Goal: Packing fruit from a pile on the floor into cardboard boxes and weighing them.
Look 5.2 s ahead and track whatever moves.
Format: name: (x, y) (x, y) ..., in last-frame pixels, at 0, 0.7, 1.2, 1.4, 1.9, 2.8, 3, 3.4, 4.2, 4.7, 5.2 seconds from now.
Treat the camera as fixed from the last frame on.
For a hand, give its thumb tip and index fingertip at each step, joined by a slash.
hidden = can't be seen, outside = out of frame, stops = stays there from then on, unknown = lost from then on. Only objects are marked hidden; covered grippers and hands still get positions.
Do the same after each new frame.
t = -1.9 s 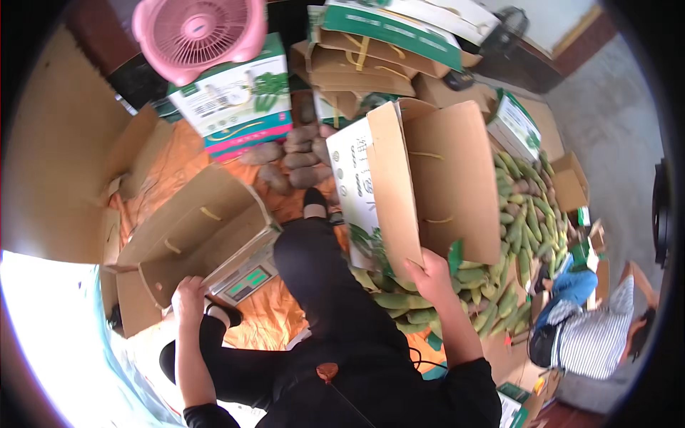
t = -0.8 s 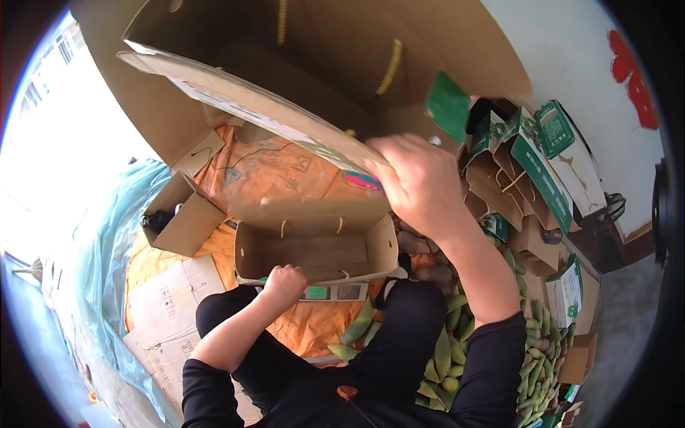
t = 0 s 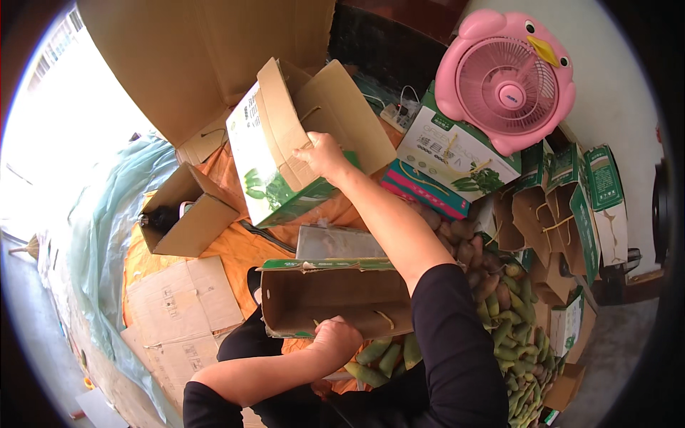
open cardboard box with yellow rope handles: (337, 300) (379, 292) (374, 290) (371, 289) (391, 290) (376, 290) (390, 293) (384, 288) (367, 290) (368, 291) (368, 302)
white and green radish gift box: (300, 144) (321, 160) stops
white and green radish gift box: (607, 203) (607, 203) (607, 203) (607, 209) (609, 204) (608, 187) (603, 184) (590, 174) (593, 188) (651, 182) (521, 130)
left hand: (337, 341)/(335, 339) (319, 326)/(322, 325) (317, 322)/(317, 321) (313, 325)/(312, 324) (332, 326)/(332, 326) (318, 325)/(317, 323) (330, 326)/(332, 323) (326, 328)/(328, 324) (316, 329)/(317, 326) (318, 332)/(326, 326) (333, 337)/(335, 333)
right hand: (290, 152)/(294, 144) (524, 199)/(522, 191) (604, 249)/(605, 245) (603, 230)/(607, 225) (583, 180)/(590, 171) (590, 227)/(598, 216) (620, 235)/(624, 237) (621, 230)/(615, 237) (625, 219)/(618, 215) unknown

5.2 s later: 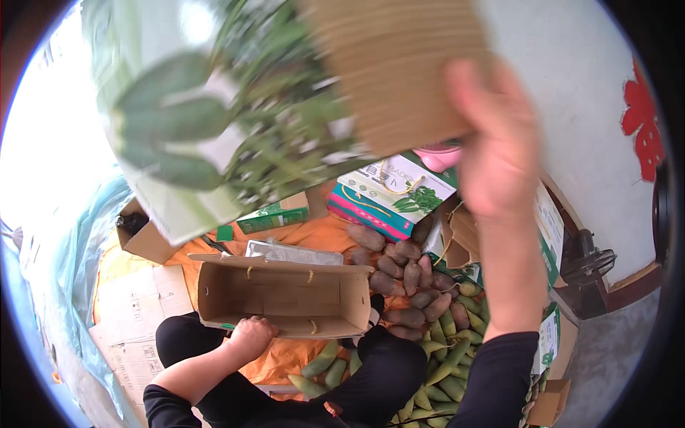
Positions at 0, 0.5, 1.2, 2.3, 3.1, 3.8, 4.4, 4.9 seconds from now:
open cardboard box with yellow rope handles: (284, 297) (285, 308) (293, 305) (290, 287) (280, 282) stops
white and green radish gift box: (284, 107) (253, 153) (283, 162) (271, 169) stops
white and green radish gift box: (548, 230) (548, 230) (548, 230) (554, 235) (584, 371) (540, 344) (550, 344) (522, 329)
left hand: (264, 337)/(267, 335) (268, 347)/(272, 344) (274, 343)/(278, 341) (270, 337)/(278, 327) (473, 338)/(501, 333) (455, 310)/(462, 313) (463, 329)/(484, 314) (458, 295)/(483, 259)
right hand: (454, 74)/(435, 43) (286, 147)/(282, 145) (312, 187)/(319, 182) (540, 238)/(533, 235) (568, 326)/(562, 319) (504, 376)/(522, 356) (521, 372)/(529, 375) (521, 367)/(530, 365)

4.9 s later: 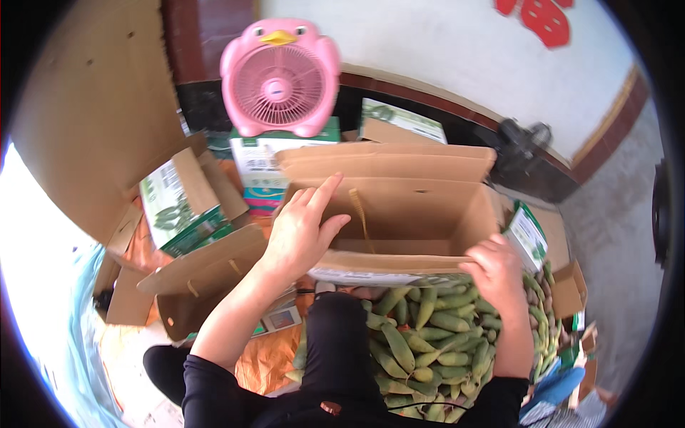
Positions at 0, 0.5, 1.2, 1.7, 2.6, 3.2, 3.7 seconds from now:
open cardboard box with yellow rope handles: (209, 287) (221, 289) (238, 302) (237, 307) (229, 300) (229, 303) (231, 293)
white and green radish gift box: (391, 219) (293, 110) (139, 170) (175, 180) (182, 216) stops
white and green radish gift box: (401, 126) (401, 126) (401, 126) (401, 126) (401, 126) (406, 145) (441, 131)
left hand: (334, 222)/(336, 179) (248, 335)/(241, 305) (244, 338)/(252, 323) (248, 335)/(255, 324) (241, 329)/(247, 319) (235, 329)/(237, 320) (239, 326)/(247, 320)
right hand: (464, 266)/(473, 260) (493, 153)/(495, 144) (173, 158)/(184, 156) (203, 170)/(213, 169) (368, 151)/(366, 157) (389, 137)/(391, 139) (434, 158)/(439, 155)

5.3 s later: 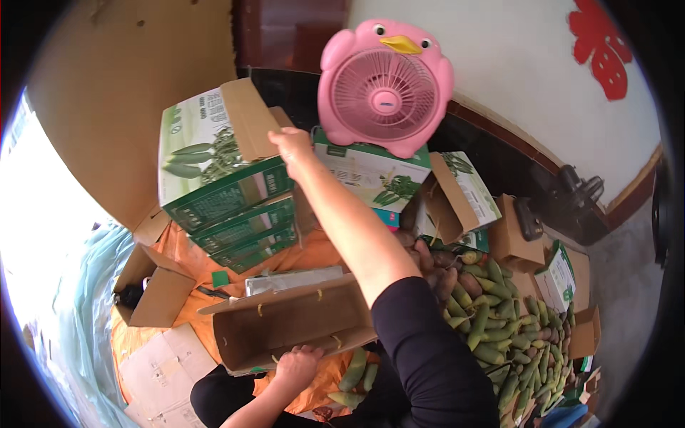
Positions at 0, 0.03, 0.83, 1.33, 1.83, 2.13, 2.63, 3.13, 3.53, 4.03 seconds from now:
white and green radish gift box: (223, 155) (223, 155) (198, 163) stops
white and green radish gift box: (458, 196) (458, 196) (458, 196) (486, 202) (498, 220) (501, 216) (485, 190) (469, 200) (468, 193) (460, 198)
left hand: (311, 364)/(318, 355) (310, 365)/(316, 356) (300, 359)/(306, 350) (299, 358)/(306, 351) (302, 356)/(307, 350) (303, 356)/(308, 350) (303, 356)/(308, 346) (300, 358)/(308, 350) stops
right hand: (268, 130)/(270, 129) (268, 132)/(270, 131) (451, 220)/(441, 223) (508, 242)/(497, 239) (464, 252)/(466, 253) (477, 246)/(484, 245) (504, 213)/(507, 208) (477, 239)/(480, 239) (487, 220)/(485, 217) (484, 233)/(482, 231)

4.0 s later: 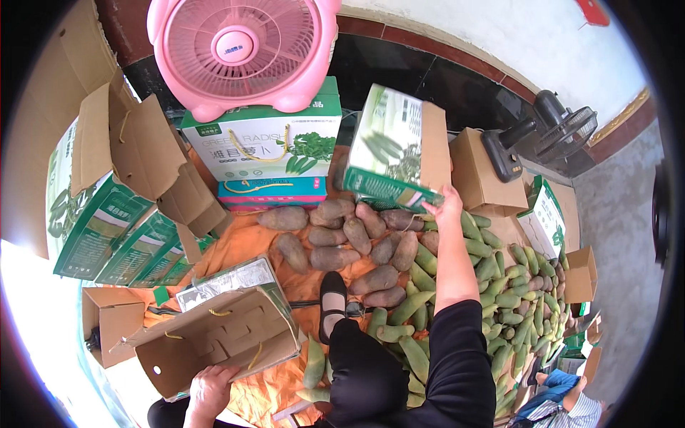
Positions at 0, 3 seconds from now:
white and green radish gift box: (398, 148) (392, 164)
left hand: (229, 382)/(236, 371) (224, 380)/(219, 370)

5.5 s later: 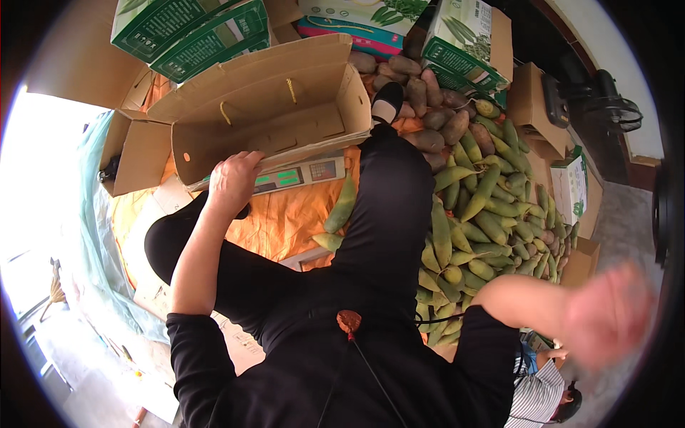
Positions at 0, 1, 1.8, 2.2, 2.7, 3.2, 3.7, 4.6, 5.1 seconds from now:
long green radish: (440, 231) (440, 231) (440, 231) (440, 231) (438, 226) (436, 219) (473, 139) (256, 148) (255, 143)
left hand: (258, 168)/(259, 159) (252, 183)/(254, 155) (252, 164)/(256, 153) (246, 165)/(249, 153) (256, 167)/(259, 162) (260, 167)/(264, 159) (258, 192)/(251, 160) (251, 171)/(254, 164) (249, 172)/(253, 165)
right hand: (627, 341)/(620, 328) (420, 184)/(413, 183) (402, 218)/(399, 219) (446, 226)/(445, 224) (435, 245)/(451, 232) (432, 244)/(452, 232) (470, 164)/(492, 146) (270, 146)/(265, 134) (279, 126)/(268, 106)

